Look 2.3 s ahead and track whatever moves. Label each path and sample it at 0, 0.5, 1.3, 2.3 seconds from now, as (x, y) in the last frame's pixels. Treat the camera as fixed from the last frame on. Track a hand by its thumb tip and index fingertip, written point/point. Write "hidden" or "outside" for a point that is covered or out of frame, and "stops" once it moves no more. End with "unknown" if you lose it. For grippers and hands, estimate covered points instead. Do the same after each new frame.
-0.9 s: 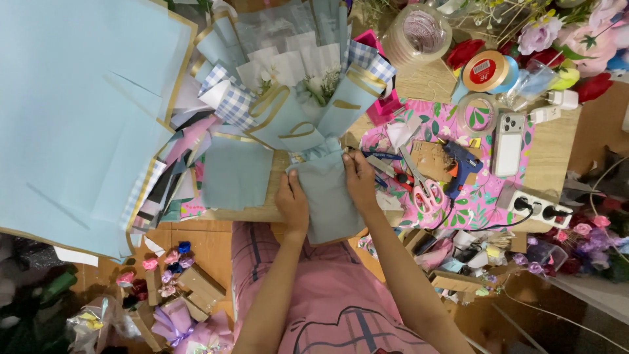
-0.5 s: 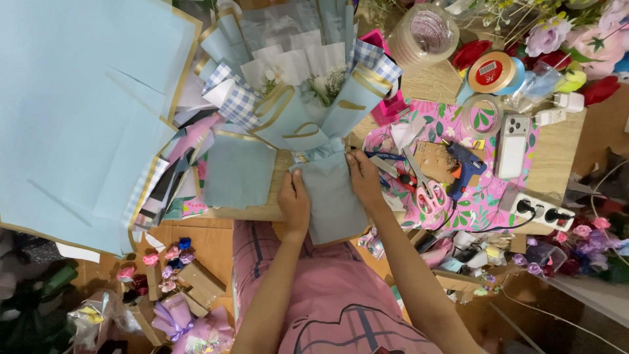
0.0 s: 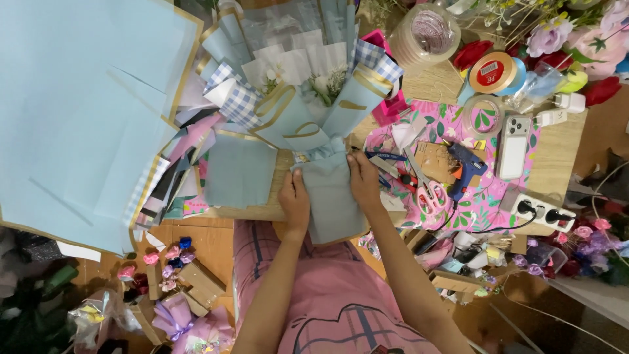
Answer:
left hand: (293, 170)/(301, 187) (293, 169)/(302, 187) (294, 171)/(288, 180) (322, 174)/(294, 165)
right hand: (351, 151)/(347, 161) (353, 155)/(349, 165) (350, 151)/(346, 162) (346, 153)/(341, 147)

